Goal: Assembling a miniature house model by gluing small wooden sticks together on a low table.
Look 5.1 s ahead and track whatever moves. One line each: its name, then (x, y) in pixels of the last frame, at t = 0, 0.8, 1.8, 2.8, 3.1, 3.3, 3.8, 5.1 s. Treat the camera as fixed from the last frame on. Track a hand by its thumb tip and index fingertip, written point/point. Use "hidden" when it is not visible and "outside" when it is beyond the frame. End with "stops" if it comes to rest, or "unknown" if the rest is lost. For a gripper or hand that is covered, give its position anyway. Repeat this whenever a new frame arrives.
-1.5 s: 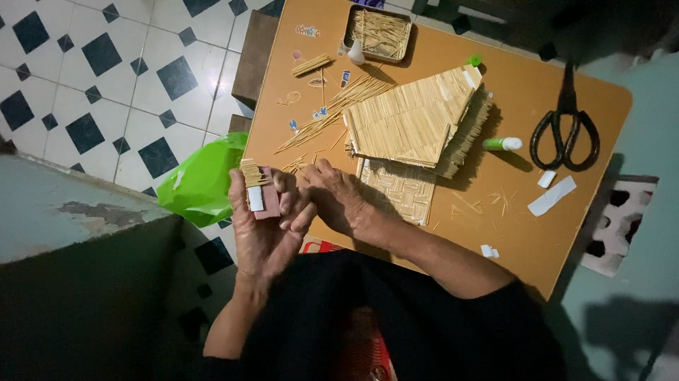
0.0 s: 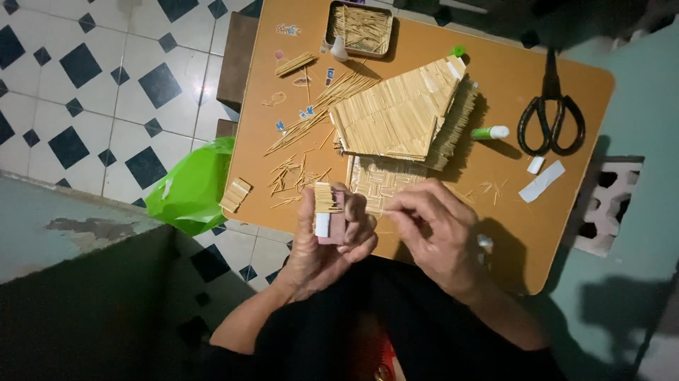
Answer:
pink block with white strip and glued sticks: (330, 214) (358, 219) (351, 202) stops
green and white glue stick: (489, 133) (489, 133) (489, 133) (489, 133) (495, 128) (501, 128) (537, 139) (511, 150)
left hand: (297, 186)/(349, 215) (338, 198)/(374, 211) (330, 176)/(361, 188) (333, 173)/(369, 193) (333, 174)/(367, 190) (330, 175)/(364, 191) (335, 174)/(368, 195) (324, 170)/(364, 202)
right hand: (392, 209)/(390, 207) (371, 228)/(373, 226) (572, 176)/(597, 167) (508, 162)/(522, 145) (484, 146)/(503, 122) (489, 135)/(502, 121) (536, 144)/(535, 140) (492, 157)/(515, 143)

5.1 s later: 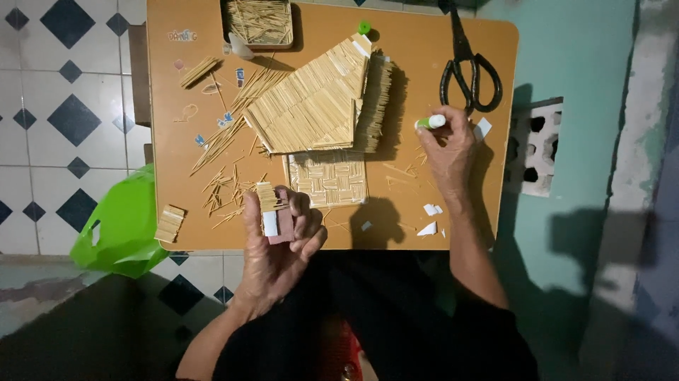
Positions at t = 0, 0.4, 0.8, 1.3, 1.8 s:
pink block with white strip and glued sticks: (275, 214) (276, 214) (281, 218) (290, 222) (296, 222)
green and white glue stick: (431, 123) (427, 123) (436, 152) (298, 248) (296, 250)
left hand: (234, 189)/(286, 211) (235, 190)/(287, 211) (244, 197)/(296, 215) (254, 201)/(311, 221) (260, 202)/(316, 214)
right hand: (416, 133)/(433, 115) (425, 136)/(433, 110) (418, 151)/(441, 141) (319, 253)/(324, 236) (316, 249)/(315, 241)

